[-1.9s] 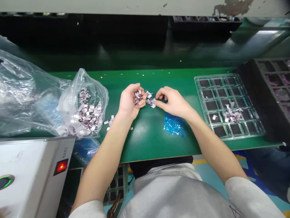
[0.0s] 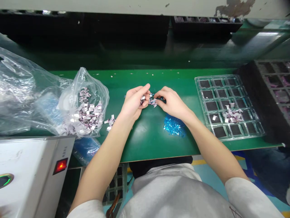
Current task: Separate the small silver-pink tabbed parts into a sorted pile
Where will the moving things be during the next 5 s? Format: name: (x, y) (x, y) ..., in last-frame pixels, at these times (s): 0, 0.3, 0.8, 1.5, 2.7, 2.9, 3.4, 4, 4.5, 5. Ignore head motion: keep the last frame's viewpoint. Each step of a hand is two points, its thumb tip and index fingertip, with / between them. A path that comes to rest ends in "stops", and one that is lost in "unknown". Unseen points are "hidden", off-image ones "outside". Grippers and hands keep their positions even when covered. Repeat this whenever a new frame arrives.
silver-pink tabbed part: hidden (155, 100) (157, 93) (157, 90) hidden hidden hidden hidden hidden hidden
silver-pink tabbed part: hidden hidden hidden hidden (154, 100) (155, 96) (154, 92) hidden hidden hidden
left hand: (156, 82)/(149, 93) (155, 84)/(149, 94) (155, 85)/(151, 93) (158, 90)/(157, 95) (146, 85)/(144, 94) (156, 83)/(147, 96) (157, 89)/(153, 97) (145, 79)/(140, 95) (150, 77)/(145, 93) (156, 86)/(152, 96)
right hand: (157, 100)/(155, 100) (159, 100)/(155, 101) (158, 95)/(155, 94) (156, 88)/(160, 89) (158, 101)/(157, 102) (156, 96)/(158, 95) (155, 94)/(157, 95) (154, 102)/(152, 101) (156, 101)/(150, 98) (156, 94)/(154, 95)

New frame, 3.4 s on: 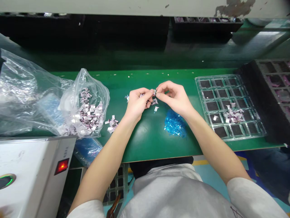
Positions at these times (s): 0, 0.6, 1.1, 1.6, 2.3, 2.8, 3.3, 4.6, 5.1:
left hand: (157, 90)/(153, 98) (145, 79)/(140, 95) (150, 78)/(145, 93) (157, 87)/(153, 96) (157, 89)/(152, 97) (148, 79)/(143, 93) (154, 80)/(147, 94) (145, 83)/(145, 93) (152, 76)/(142, 94)
right hand: (155, 94)/(158, 95) (155, 102)/(152, 102) (157, 101)/(150, 98) (156, 94)/(155, 95) (154, 96)/(158, 98) (159, 99)/(153, 96) (158, 94)/(155, 92) (158, 104)/(154, 105) (161, 105)/(157, 105)

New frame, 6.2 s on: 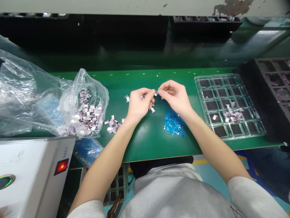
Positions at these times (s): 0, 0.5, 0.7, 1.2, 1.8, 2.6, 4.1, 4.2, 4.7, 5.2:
silver-pink tabbed part: (156, 93) (149, 89) (149, 89) hidden hidden hidden hidden hidden hidden hidden
silver-pink tabbed part: hidden (153, 104) (153, 104) (153, 96) (153, 93) hidden hidden hidden hidden hidden
silver-pink tabbed part: hidden hidden hidden hidden hidden (151, 108) (157, 92) stops
left hand: (158, 89)/(155, 97) (150, 86)/(149, 93) (150, 88)/(148, 92) (156, 84)/(150, 95) (155, 87)/(151, 98) (145, 80)/(148, 91) (161, 89)/(155, 96) (161, 89)/(155, 96) (162, 89)/(155, 97) (163, 90)/(157, 97)
right hand: (156, 91)/(160, 91) (161, 95)/(161, 99) (161, 98)/(154, 96) (154, 98)/(154, 98) (154, 95)/(156, 97) (154, 111)/(151, 109) (158, 90)/(157, 89) (158, 91)/(157, 90) (157, 91)/(156, 91) (157, 92)/(159, 91)

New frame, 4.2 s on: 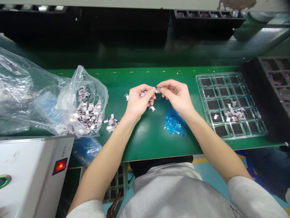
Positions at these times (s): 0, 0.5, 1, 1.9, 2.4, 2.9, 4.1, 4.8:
handful of silver-pink tabbed parts: (143, 95) (144, 95) (144, 95) (144, 95) (145, 96) (141, 94) (134, 90) (133, 88)
silver-pink tabbed part: (158, 90) (158, 90) (159, 91) (158, 90) (159, 92) (155, 88) (145, 83) (144, 82)
left hand: (161, 87)/(155, 94) (162, 87)/(156, 95) (164, 89)/(157, 96) (163, 88)/(156, 95) (163, 90)/(158, 96) (157, 85)/(154, 92) (145, 80)/(144, 86) (144, 77)/(143, 86)
right hand: (159, 90)/(157, 89) (158, 90)/(157, 89) (158, 91)/(159, 90) (156, 91)/(158, 90) (159, 92)/(159, 92) (162, 85)/(162, 85) (164, 92)/(159, 90) (165, 92)/(156, 94)

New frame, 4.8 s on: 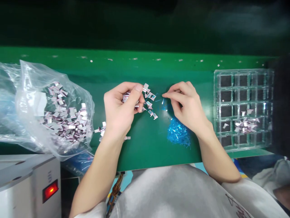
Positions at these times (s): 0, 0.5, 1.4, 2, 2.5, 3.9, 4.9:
handful of silver-pink tabbed parts: (129, 99) (129, 99) (129, 99) (130, 100) (130, 100) (133, 101) (149, 111)
silver-pink tabbed part: (145, 88) (146, 88) (146, 88) (147, 89) (148, 90) (151, 92) hidden
thin blue film strip: (163, 101) (163, 101) (163, 101) (163, 95) (163, 99) (164, 100) (162, 103)
left hand: (146, 82)/(143, 92) (149, 82)/(145, 92) (149, 83)/(144, 92) (148, 84)/(145, 93) (150, 85)/(146, 94) (151, 88)/(150, 96) (164, 100)/(160, 106)
right hand: (172, 97)/(160, 98) (168, 103)/(156, 103) (170, 101)/(159, 101) (171, 100)/(159, 95) (168, 98)/(164, 96) (167, 97)/(166, 100) (164, 99)/(171, 94)

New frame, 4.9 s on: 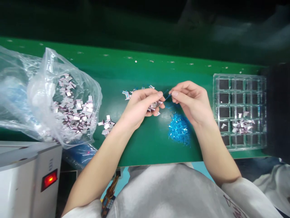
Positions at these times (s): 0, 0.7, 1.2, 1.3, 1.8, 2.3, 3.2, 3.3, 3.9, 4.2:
handful of silver-pink tabbed parts: (154, 105) (150, 101) (150, 102) (149, 101) (148, 101) (148, 101) (152, 102) (152, 103) stops
left hand: (169, 95)/(164, 102) (168, 97)/(166, 102) (168, 100)/(167, 101) (168, 100)/(166, 101) (166, 100)/(167, 97) (167, 99)/(166, 99) (167, 103)/(167, 95) stops
right hand: (169, 93)/(175, 91) (174, 90)/(179, 90) (172, 90)/(178, 91) (172, 93)/(177, 93) (172, 93)/(176, 94) (173, 96)/(177, 95) (168, 99)/(171, 100) (168, 100)/(170, 100) (166, 99)/(168, 99) (166, 102)/(167, 96)

